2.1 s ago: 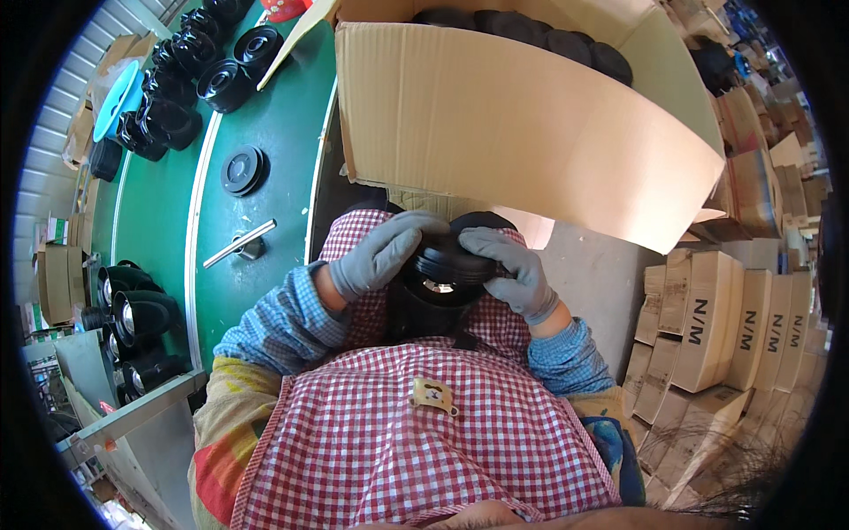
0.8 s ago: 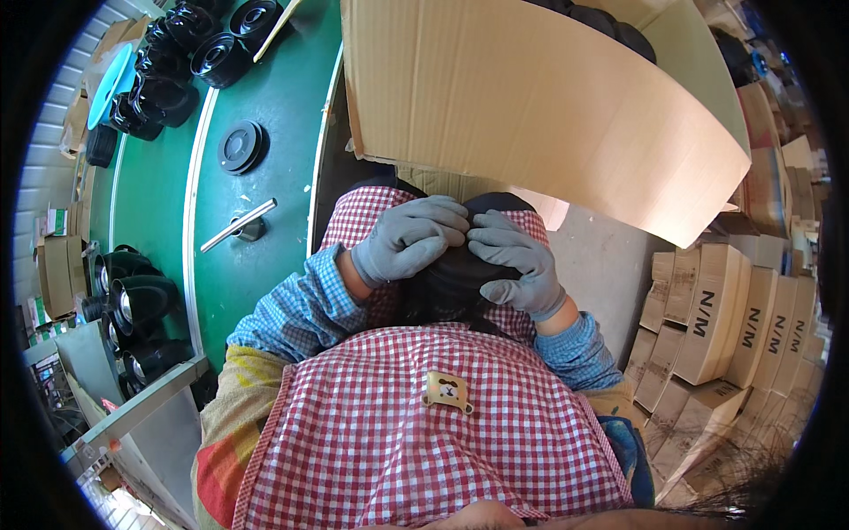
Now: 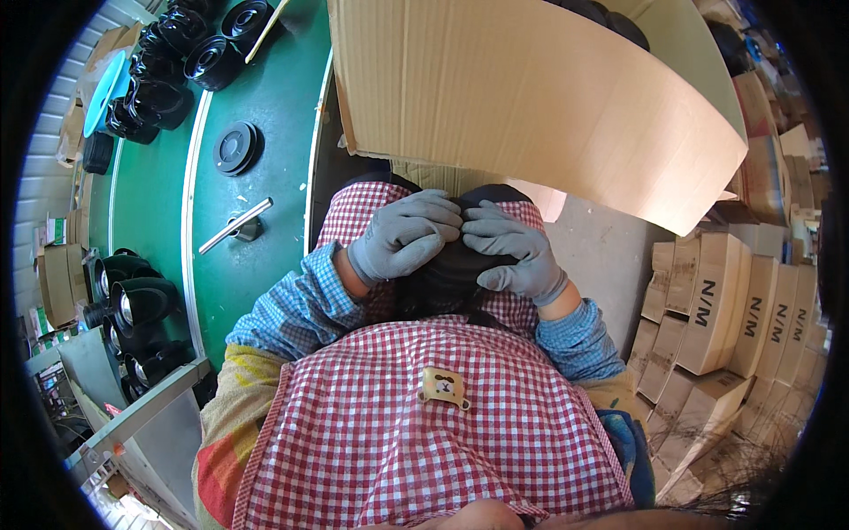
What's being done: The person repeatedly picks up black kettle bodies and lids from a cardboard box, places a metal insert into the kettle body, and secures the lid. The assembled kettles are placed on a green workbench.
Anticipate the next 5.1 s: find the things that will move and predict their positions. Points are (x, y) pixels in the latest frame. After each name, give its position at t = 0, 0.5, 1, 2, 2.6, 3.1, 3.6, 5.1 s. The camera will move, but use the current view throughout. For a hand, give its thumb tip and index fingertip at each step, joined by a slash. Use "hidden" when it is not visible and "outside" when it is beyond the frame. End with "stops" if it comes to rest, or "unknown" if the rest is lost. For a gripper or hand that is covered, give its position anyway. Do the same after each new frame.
black kettle body: (435, 294) (435, 294) (435, 294) (435, 294) (435, 294) (435, 294) (435, 294) (383, 231)
round black lid: (460, 252) (466, 256) (462, 255) (430, 252) (432, 252) (433, 252) (430, 234) hidden
metal T-handle socket wrench: (239, 227) (239, 227) (239, 227) (239, 227) (239, 227) (239, 227) (239, 227) (567, 249)
left hand: (438, 242)/(451, 238) (468, 307)/(483, 218) (462, 304)/(471, 212) (471, 196)/(483, 173) (483, 188)/(476, 189) (478, 201)/(488, 189) (409, 181)/(411, 177) (344, 219)/(328, 174)
right hand: (480, 293)/(468, 243) (484, 234)/(473, 197) (482, 256)/(478, 209) (424, 310)/(390, 241) (404, 325)/(363, 262) (459, 295)/(427, 240) (432, 274)/(407, 224) (578, 244)/(561, 232)

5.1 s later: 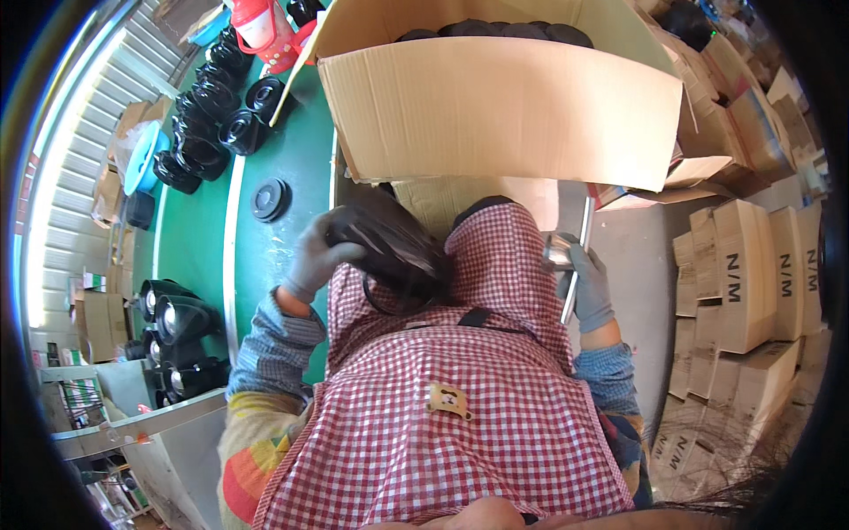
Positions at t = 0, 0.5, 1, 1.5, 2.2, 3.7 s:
black kettle body: (391, 252) (353, 222) (458, 290) (435, 284) stops
round black lid: hidden hidden (460, 259) (454, 275) stops
metal T-handle socket wrench: (573, 256) (564, 254) (517, 194) (452, 244) (459, 265) (452, 236)
left hand: (362, 250)/(347, 216) (310, 232)/(321, 216) (441, 303)/(463, 263) (414, 240)/(425, 209) (442, 239)/(435, 244) (460, 303)/(484, 293)
right hand: (574, 243)/(559, 238) (565, 240)/(553, 236) (516, 219)/(513, 183) (459, 250)/(442, 228) (463, 275)/(442, 233) (451, 219)/(470, 232)

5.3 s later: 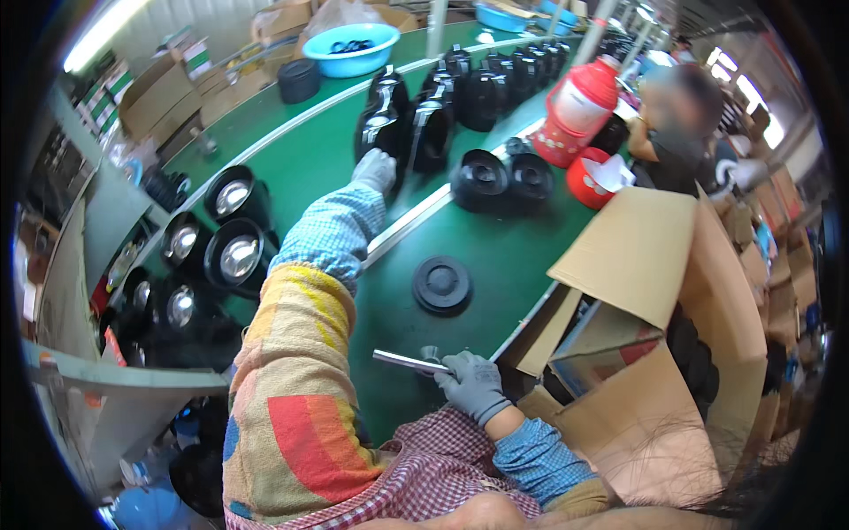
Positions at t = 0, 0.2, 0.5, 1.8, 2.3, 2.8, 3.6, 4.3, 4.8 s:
metal T-handle socket wrench: (422, 363) (412, 352) (418, 353) (461, 383) stops
black kettle body: (237, 199) (237, 199) (242, 193) (520, 498) (530, 483) stops
large open cardboard box of black lids: (657, 364) (657, 364) (657, 364) (657, 364) (681, 366) (666, 361) (711, 342) (703, 349) (698, 316)
left hand: (387, 179)/(383, 181) (382, 177)/(378, 177) (261, 195)/(253, 179) (503, 477)/(514, 482) (609, 357)/(620, 328) (599, 281)/(608, 272) (655, 252)/(678, 228) (588, 320)/(604, 272) (561, 304)/(565, 287)
right hand: (439, 378)/(447, 367) (428, 368)/(437, 354) (449, 382)/(456, 359) (575, 496)/(592, 476) (725, 437)/(735, 438) (724, 450)/(730, 447) (730, 435)/(734, 435) (687, 467)/(691, 466) (706, 446)/(711, 443)

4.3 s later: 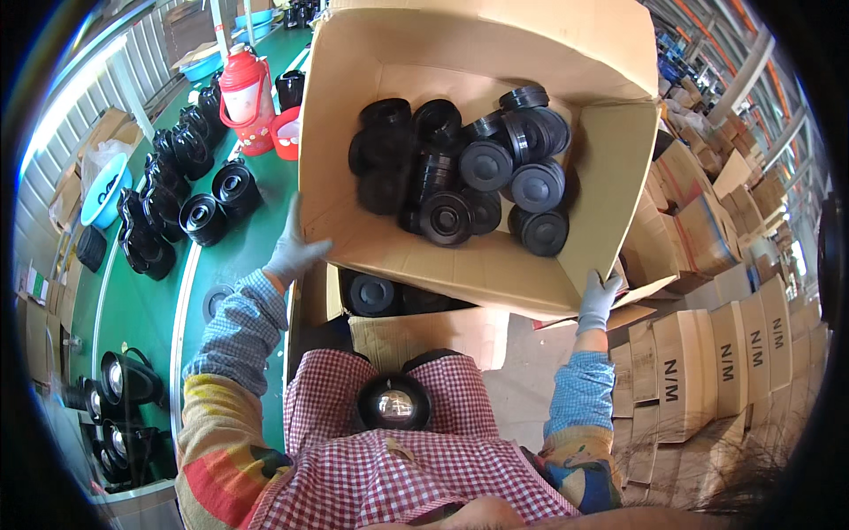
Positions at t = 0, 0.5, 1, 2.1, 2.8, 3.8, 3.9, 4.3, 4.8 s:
round black lid: hidden hidden hidden hidden (435, 265) (475, 305) (461, 309) (406, 369) (397, 396)
large open cardboard box of black lids: (471, 166) (433, 147) (484, 165) (458, 211) stops
left hand: (331, 243)/(313, 198) (318, 248)/(313, 233) (318, 222)/(318, 201) (367, 377)/(371, 340) (378, 339)/(376, 307) (368, 349)/(368, 321) (381, 352)/(370, 307) (390, 363)/(393, 341) (371, 368)/(396, 372)
right hand: (596, 265)/(603, 260) (594, 233)/(599, 226) (563, 304)/(572, 295) (419, 248)/(447, 235) (449, 245)/(445, 243) (494, 295)/(494, 292) (485, 299)/(488, 293) (437, 347)/(411, 342) (416, 395)/(411, 389)

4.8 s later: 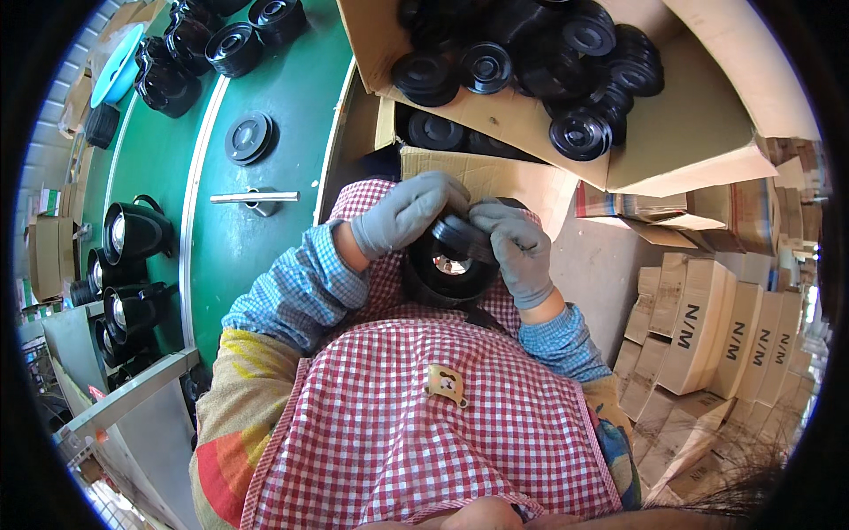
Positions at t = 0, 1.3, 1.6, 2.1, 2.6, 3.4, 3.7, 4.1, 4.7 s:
round black lid: (463, 237) (457, 263) (447, 255) (444, 258) (439, 265) (456, 261) (457, 254) (460, 256) hidden
left hand: (441, 195)/(465, 208) (441, 252)/(452, 244) (434, 251)/(455, 223) (429, 230)/(445, 209) (429, 233)/(446, 223) (435, 255)/(447, 230) (432, 252)/(444, 228) (444, 268)/(448, 237) (461, 200)/(465, 192)
right hand: (487, 240)/(479, 232) (463, 257)/(479, 258) (449, 262)/(458, 212) (456, 255)/(452, 214) (450, 254)/(454, 208) (460, 242)/(455, 205) (467, 227)/(463, 193) (468, 229)/(456, 199) (420, 308)/(398, 247)

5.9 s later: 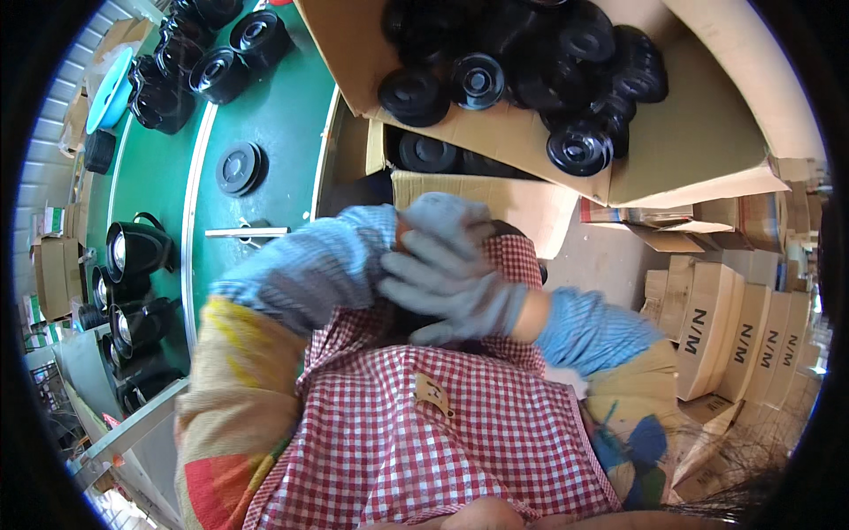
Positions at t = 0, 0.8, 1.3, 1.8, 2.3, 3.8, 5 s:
metal T-handle socket wrench: (248, 233) (248, 233) (250, 234) (385, 230) (432, 257) (433, 257) (525, 151)
black kettle body: (418, 327) (418, 327) (418, 327) (418, 327) (418, 327) (418, 327) (436, 297)
round black lid: hidden (438, 284) (423, 294) (423, 294) (423, 294) (423, 294) (429, 264)
left hand: (484, 240)/(475, 229) (458, 261)/(472, 240) (265, 221)/(267, 192) (330, 243)/(321, 229) (398, 259)/(399, 241) (493, 352)/(487, 332) (411, 332)/(435, 324)
right hand: (429, 340)/(397, 287) (460, 321)/(430, 270) (481, 273)/(482, 219) (415, 260)/(406, 189) (464, 273)/(457, 238) (485, 203)/(416, 184) (540, 159)/(531, 176)

